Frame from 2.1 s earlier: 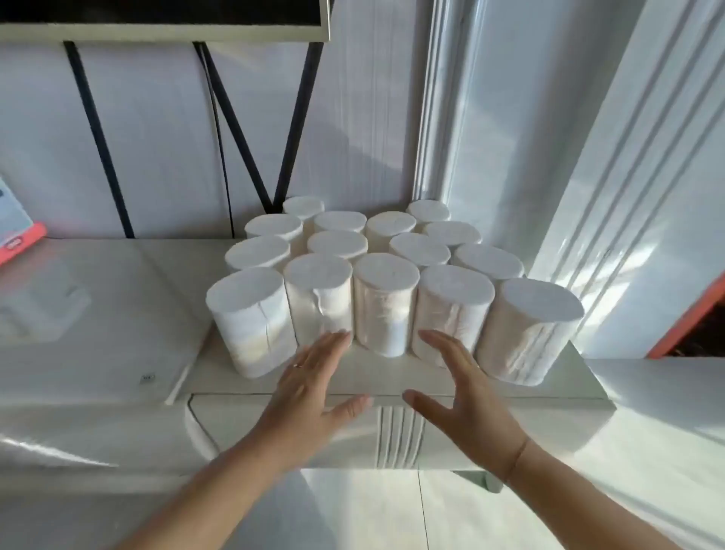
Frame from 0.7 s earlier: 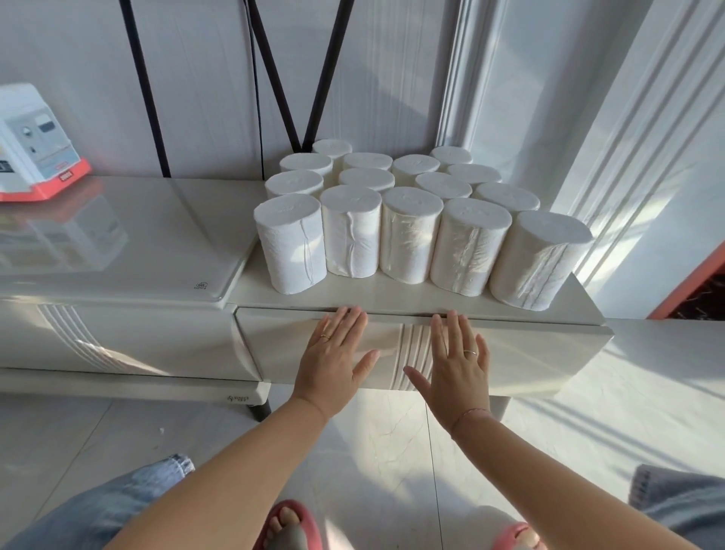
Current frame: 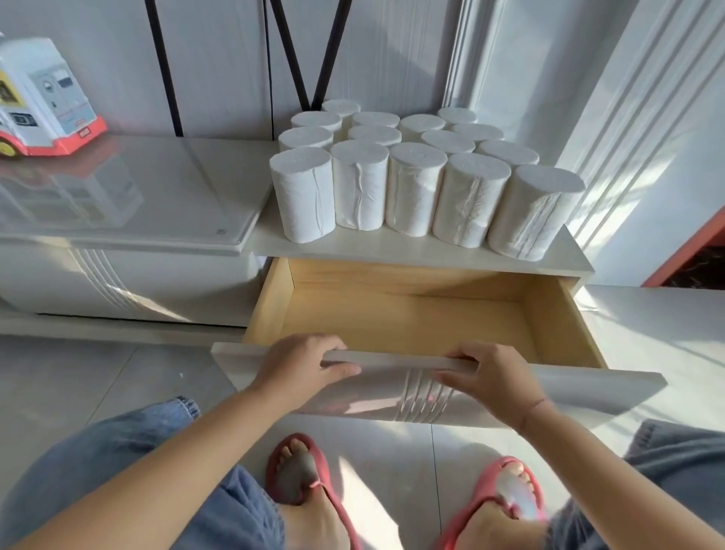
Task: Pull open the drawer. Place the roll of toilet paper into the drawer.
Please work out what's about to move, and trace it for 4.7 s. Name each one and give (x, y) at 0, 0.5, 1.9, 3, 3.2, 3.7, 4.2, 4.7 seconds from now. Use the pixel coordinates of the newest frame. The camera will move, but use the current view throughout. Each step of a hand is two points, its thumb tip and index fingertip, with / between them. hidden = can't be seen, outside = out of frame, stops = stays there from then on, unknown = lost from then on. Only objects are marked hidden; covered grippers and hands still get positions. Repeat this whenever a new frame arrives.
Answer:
wooden drawer with grey front: (419, 340) (421, 374) (404, 374) stops
white toilet paper roll: (535, 212) (535, 212) (371, 295) (298, 296) (302, 285) stops
white toilet paper roll: (304, 195) (304, 195) (304, 195) (304, 195) (304, 195) (297, 194) (333, 255) (357, 312)
left hand: (360, 366)/(345, 345) (356, 428)/(339, 404) (298, 297)/(279, 264) (304, 293)/(292, 262) stops
right hand: (431, 375)/(444, 368) (440, 435)/(453, 425) (375, 314)/(383, 257) (304, 295)/(312, 313) (311, 257)/(333, 249) (274, 176)/(306, 140) (324, 273)/(342, 215) (347, 327)/(368, 269)

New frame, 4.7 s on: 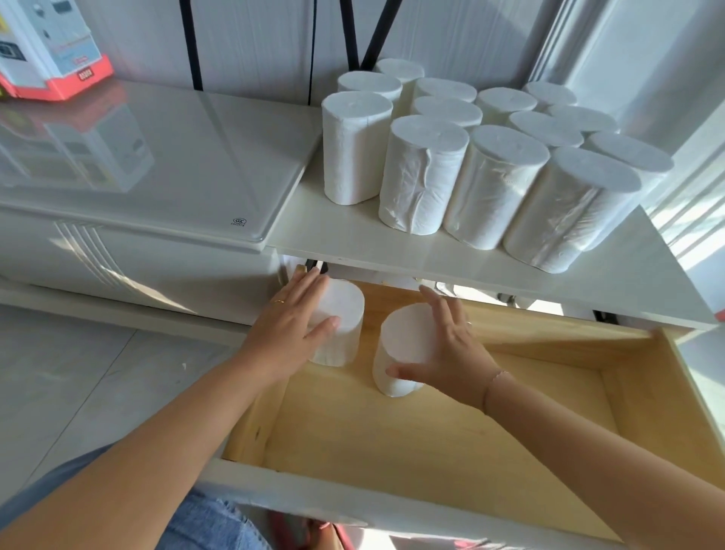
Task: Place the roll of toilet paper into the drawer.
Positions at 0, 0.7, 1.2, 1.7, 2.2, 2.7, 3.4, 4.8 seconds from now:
white toilet paper roll: (406, 348) (320, 375) (342, 388) stops
white toilet paper roll: (421, 175) (421, 175) (421, 175) (401, 185) (423, 293) (424, 373) (317, 432) (300, 433)
white toilet paper roll: (495, 187) (495, 187) (495, 187) (495, 187) (495, 187) (495, 187) (495, 187) (474, 187)
left hand: (337, 311)/(327, 267) (337, 312)/(327, 268) (345, 319)/(338, 274) (348, 317)/(340, 271) (347, 319)/(340, 272) (348, 320)/(340, 275) (346, 316)/(338, 274) (375, 325)/(364, 276)
right hand: (388, 363)/(418, 286) (328, 360)/(330, 381) (405, 190)/(442, 145) (392, 178)/(425, 130) (437, 308)/(450, 221) (433, 402)/(436, 309) (332, 429)/(328, 436) (442, 186)/(481, 148)

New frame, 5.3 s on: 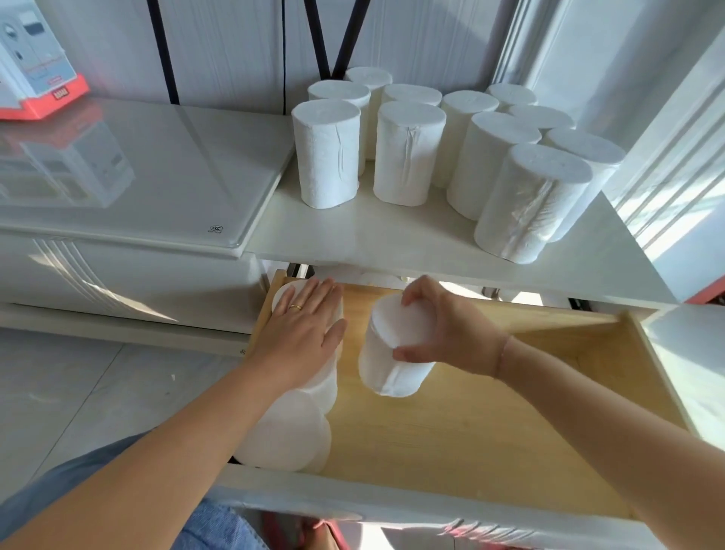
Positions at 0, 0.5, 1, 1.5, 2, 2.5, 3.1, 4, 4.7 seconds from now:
white toilet paper roll: (398, 345) (401, 350) (375, 333) (376, 329) (395, 327) stops
white toilet paper roll: (532, 203) (532, 203) (532, 203) (532, 203) (532, 203) (516, 205) (477, 347) (404, 389) (378, 390)
left hand: (342, 315)/(339, 276) (343, 315)/(338, 275) (345, 317)/(338, 276) (364, 325)/(343, 274) (387, 333)/(375, 278) (389, 332)/(383, 282) (386, 329)/(381, 286) (380, 324)/(381, 286) (398, 333)/(396, 287)
right hand: (394, 355)/(405, 303) (408, 328)/(432, 319) (381, 314)/(383, 333) (388, 311)/(388, 330) (502, 221)/(555, 213) (499, 205)/(536, 183) (480, 383)/(468, 317) (410, 375)/(404, 369) (482, 263)/(500, 265)

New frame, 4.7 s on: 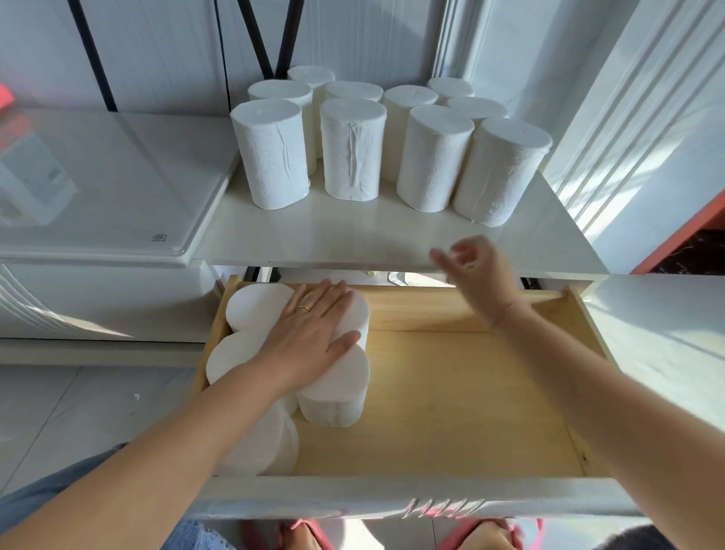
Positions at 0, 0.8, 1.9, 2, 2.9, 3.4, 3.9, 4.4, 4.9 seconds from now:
white toilet paper roll: (502, 172) (484, 205) (425, 394) (426, 422) (328, 439) stops
white toilet paper roll: (434, 159) (434, 159) (434, 159) (434, 159) (434, 159) (430, 158) (428, 187) (422, 338) (420, 346)
left hand: (355, 325)/(351, 281) (365, 325)/(361, 278) (356, 327)/(356, 284) (356, 326)/(356, 284) (355, 325)/(354, 282) (371, 320)/(367, 278) stops
right hand: (429, 251)/(449, 252) (466, 222)/(485, 182) (427, 376)/(415, 382) (425, 404)/(414, 405) (335, 401)/(363, 421) (412, 162)/(461, 139) (416, 184)/(446, 163) (434, 362)/(422, 305) (430, 336)/(426, 346)

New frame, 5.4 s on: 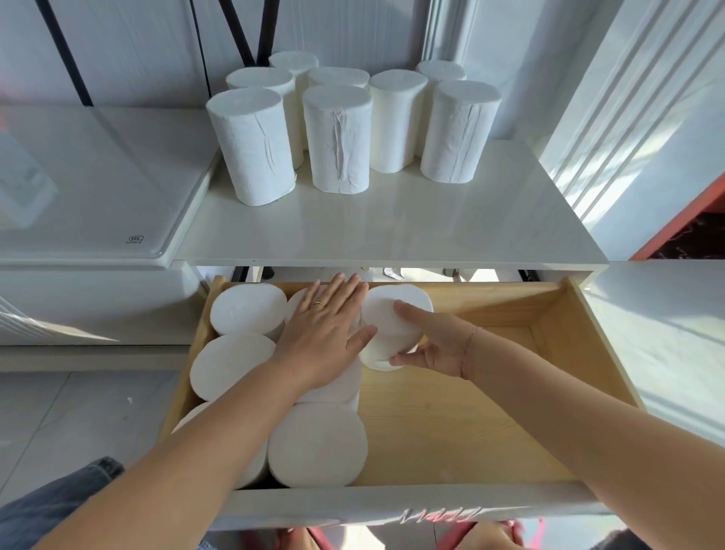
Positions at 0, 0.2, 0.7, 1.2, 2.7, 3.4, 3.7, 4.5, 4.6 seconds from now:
white toilet paper roll: (338, 139) (338, 139) (338, 139) (326, 148) (472, 350) (397, 380) stops
left hand: (374, 321)/(364, 274) (369, 319)/(359, 270) (341, 274)/(327, 234) (342, 274)/(327, 236) (387, 327)/(388, 280) (393, 332)/(387, 281) (396, 321)/(385, 269) (413, 290)/(403, 247) (412, 289)/(403, 245)
right hand: (392, 305)/(395, 319) (409, 291)/(435, 295) (340, 150)/(376, 125) (309, 166)/(337, 132) (485, 340)/(472, 335) (397, 362)/(391, 383) (430, 293)/(469, 311) (434, 150)/(448, 130) (431, 152)/(449, 129)

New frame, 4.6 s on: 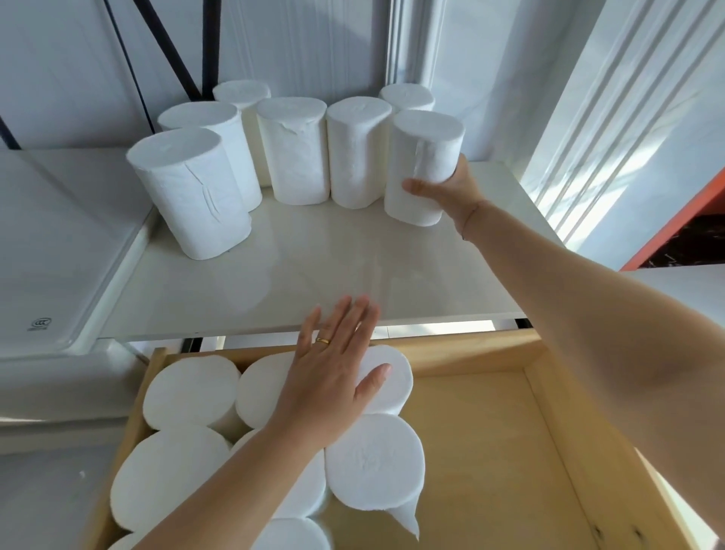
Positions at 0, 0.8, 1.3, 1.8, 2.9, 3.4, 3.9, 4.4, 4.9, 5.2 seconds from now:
white toilet paper roll: (423, 168) (500, 383) (475, 413) (480, 499) (385, 530) stops
white toilet paper roll: (358, 152) (358, 152) (358, 152) (358, 152) (358, 152) (353, 152) (334, 161) (389, 227) (500, 363) (463, 403)
left hand: (385, 356)/(373, 302) (387, 422)/(378, 351) (385, 431)/(379, 359) (386, 430)/(378, 357) (359, 356)/(343, 292) (348, 288)/(334, 245) (349, 291)/(334, 249) (350, 315)/(334, 274) (408, 415)/(392, 344) (413, 426)/(401, 358)
right hand: (401, 188)/(420, 159) (505, 438)/(483, 360) (500, 462)/(470, 376) (494, 504)/(474, 477) (407, 247)/(422, 233) (340, 160)/(385, 124) (316, 187)/(338, 139) (369, 260)/(387, 196) (471, 411)/(481, 313) (455, 449)/(467, 357)

